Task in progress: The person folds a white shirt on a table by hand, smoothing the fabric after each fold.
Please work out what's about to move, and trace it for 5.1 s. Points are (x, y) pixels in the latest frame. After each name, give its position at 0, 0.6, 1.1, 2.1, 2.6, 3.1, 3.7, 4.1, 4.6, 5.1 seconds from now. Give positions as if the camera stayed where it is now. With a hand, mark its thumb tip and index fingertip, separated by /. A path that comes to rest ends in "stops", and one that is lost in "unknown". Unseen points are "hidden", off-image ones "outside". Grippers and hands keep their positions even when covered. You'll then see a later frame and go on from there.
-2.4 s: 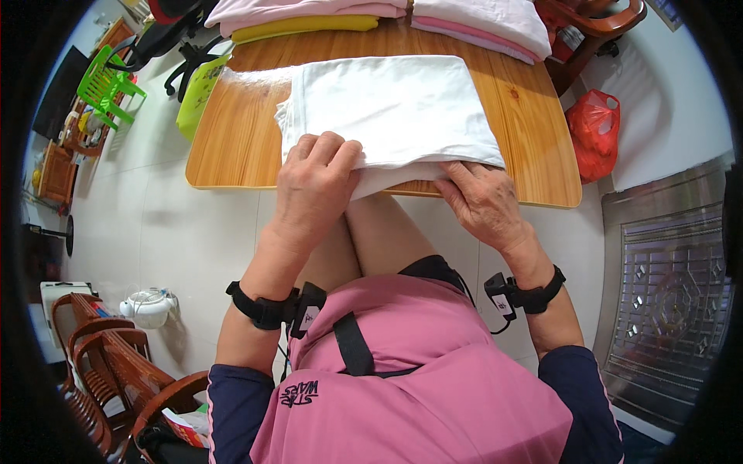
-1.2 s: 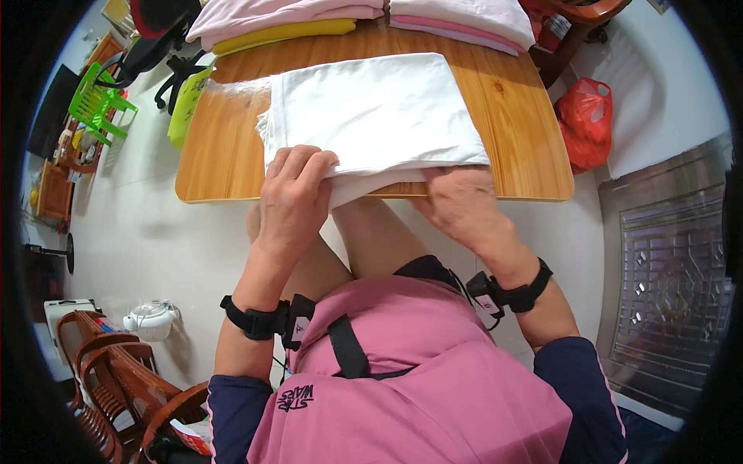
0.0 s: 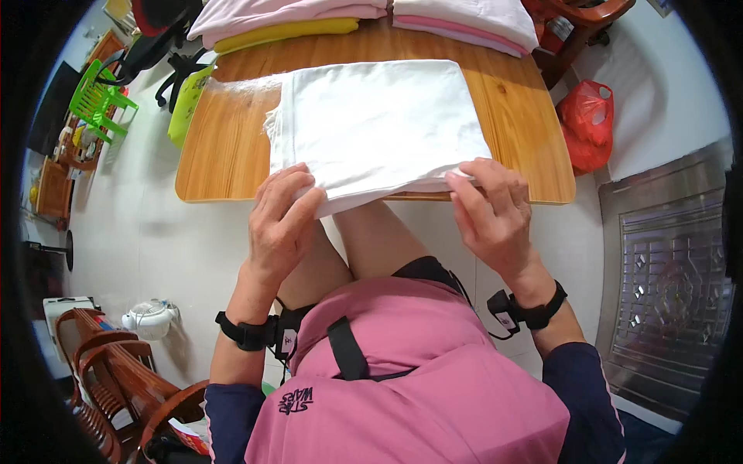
folded white shirt: (377, 128) (378, 129) (379, 129) (383, 126) (384, 127) (382, 128) (383, 128) (384, 129) (358, 124) (348, 120)
left hand: (307, 203)/(317, 192) (306, 202)/(316, 191) (305, 203)/(306, 201) (423, 227)/(451, 173) (413, 228)/(455, 185) (410, 227)/(458, 182) (403, 220)/(454, 182) (403, 218)/(448, 175) (346, 199)/(370, 177) (339, 207)/(355, 172)
right hand: (461, 203)/(454, 187) (484, 187)/(481, 177) (492, 194)/(488, 185) (492, 187)/(492, 172) (493, 198)/(492, 187) (492, 200)/(495, 178) (472, 217)/(488, 168) (443, 224)/(454, 166) (410, 254)/(420, 192) (432, 164)/(431, 129)

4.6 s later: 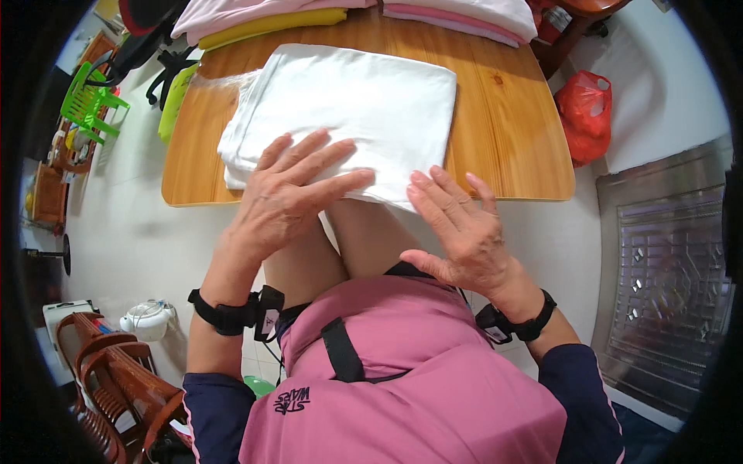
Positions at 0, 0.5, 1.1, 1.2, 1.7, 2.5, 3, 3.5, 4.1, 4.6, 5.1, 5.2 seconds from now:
folded white shirt: (346, 119) (336, 115) (334, 114) (333, 117) (313, 125) (303, 124) (298, 141) (283, 148) (341, 131) stops
left hand: (336, 198)/(360, 175) (328, 207)/(344, 171) (396, 222)/(414, 197) (383, 234)/(402, 210) (311, 256)/(323, 234) (393, 200)/(399, 182) (340, 257)/(349, 243) (274, 263)/(279, 255) (306, 237)/(311, 226) (308, 236)/(314, 220) stops
right hand: (403, 255)/(413, 190) (425, 160)/(424, 122) (418, 154)/(421, 114) (416, 148)/(421, 110) (419, 170)/(426, 127) (404, 167)/(382, 146) (394, 171)/(373, 144) (400, 128)/(388, 101) (474, 157)/(469, 125) unknown

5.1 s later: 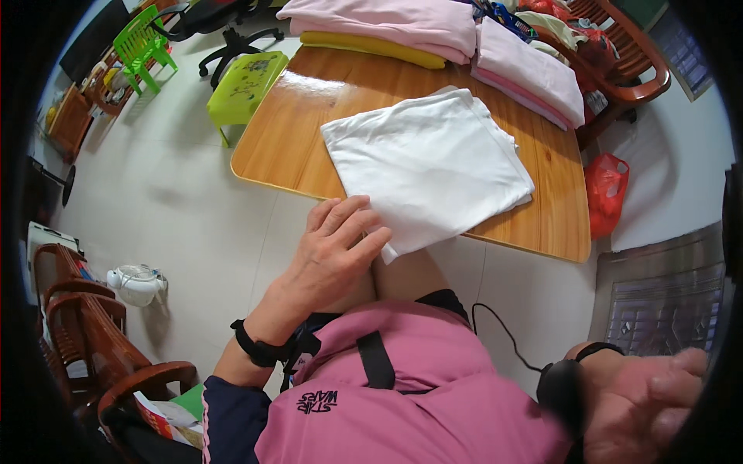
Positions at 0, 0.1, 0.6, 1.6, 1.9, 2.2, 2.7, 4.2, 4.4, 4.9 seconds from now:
folded white shirt: (426, 167) (425, 165) (422, 164) (421, 179) (424, 180) (425, 183) (431, 182) (452, 146) (451, 166) (457, 167)
left hand: (368, 248)/(382, 233) (367, 249)/(382, 232) (375, 235)/(368, 247) (376, 194)/(375, 167) (385, 190)/(374, 146) (385, 192)/(373, 149) (365, 164)/(360, 136) (408, 183)/(418, 172) (396, 227)/(412, 215) (413, 232)/(438, 199)

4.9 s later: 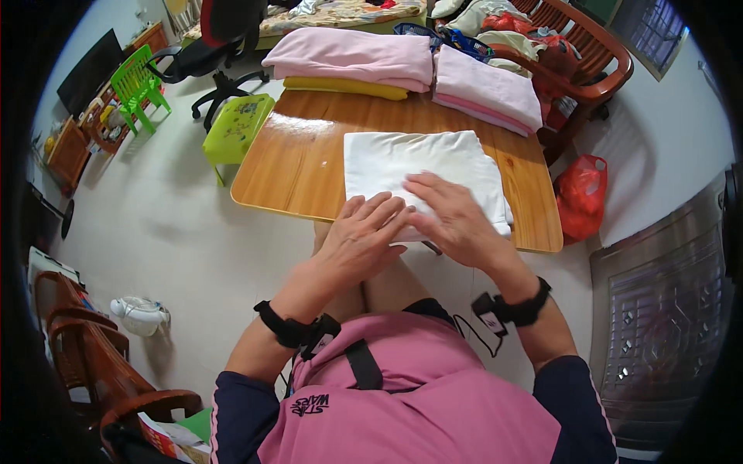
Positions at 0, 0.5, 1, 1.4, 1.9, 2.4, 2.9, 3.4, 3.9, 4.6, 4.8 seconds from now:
folded white shirt: (424, 182) (423, 183) (379, 183) (375, 181) (378, 185) (373, 179) (358, 175) (358, 168) (384, 173) stops
left hand: (392, 245)/(410, 212) (382, 232)/(409, 210) (322, 199)/(340, 176) (396, 245)/(396, 201) (342, 183)/(344, 162) (412, 243)/(427, 230) (367, 253)/(379, 244) (312, 227)/(323, 222) (325, 210)/(337, 200) (369, 193)/(349, 158) (366, 181)/(343, 148)
right hand: (412, 223)/(410, 189) (468, 200)/(484, 171) (409, 242)/(415, 210) (425, 188)/(437, 160) (423, 250)/(437, 221) (416, 207)/(408, 185) (415, 175)/(420, 152) (442, 192)/(450, 170) (450, 211)/(456, 184) (450, 187)/(465, 159) (448, 182)/(461, 156)

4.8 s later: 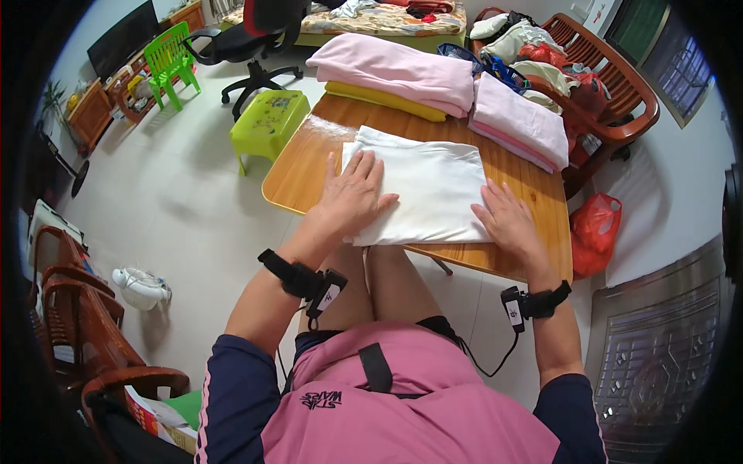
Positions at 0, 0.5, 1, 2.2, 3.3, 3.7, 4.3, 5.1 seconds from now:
folded white shirt: (416, 190) (415, 190) (419, 191) (415, 189) (399, 184) (423, 188) (420, 188) (423, 195)
left hand: (397, 196)/(378, 159) (406, 180)/(393, 145) (405, 181)/(391, 146) (410, 258)/(425, 210) (426, 258)/(433, 226) (398, 224)/(399, 207) (408, 255)/(427, 244) (420, 256)/(430, 217)
right hand: (474, 208)/(489, 184) (418, 176)/(431, 147) (460, 180)/(474, 157) (461, 223)/(480, 192) (453, 225)/(462, 201) (445, 270)/(459, 246) (455, 218)/(462, 191) (461, 229)/(476, 197)

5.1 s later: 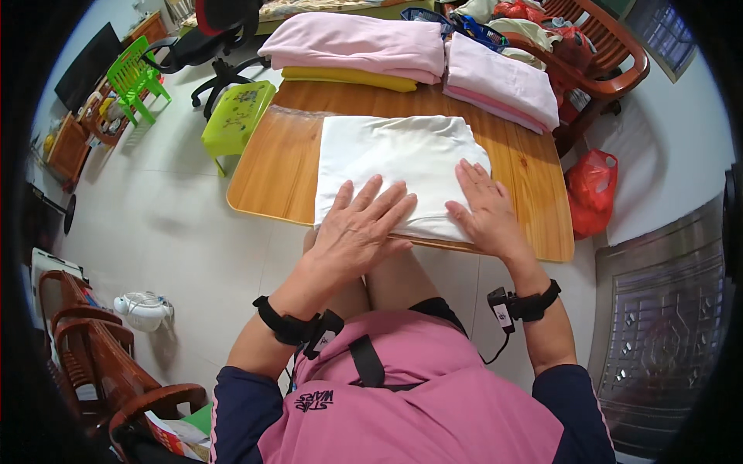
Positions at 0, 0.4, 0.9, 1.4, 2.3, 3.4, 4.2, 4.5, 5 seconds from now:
folded white shirt: (401, 174) (411, 173) (402, 173) (393, 167) stops
left hand: (405, 241)/(411, 197) (342, 189)/(364, 173) (395, 241)/(408, 221) (403, 241)/(410, 216) (423, 243)/(437, 232) (418, 261)/(436, 243) (417, 268)/(437, 245) (419, 262)/(438, 243) (421, 259)/(433, 248)
right hand: (447, 206)/(460, 168) (429, 268)/(448, 218) (449, 225)/(463, 186) (456, 244)/(460, 219) (470, 174)/(453, 151) (443, 230)/(428, 197) (457, 144)/(459, 119) (462, 151)/(463, 124) (458, 172)/(455, 142)

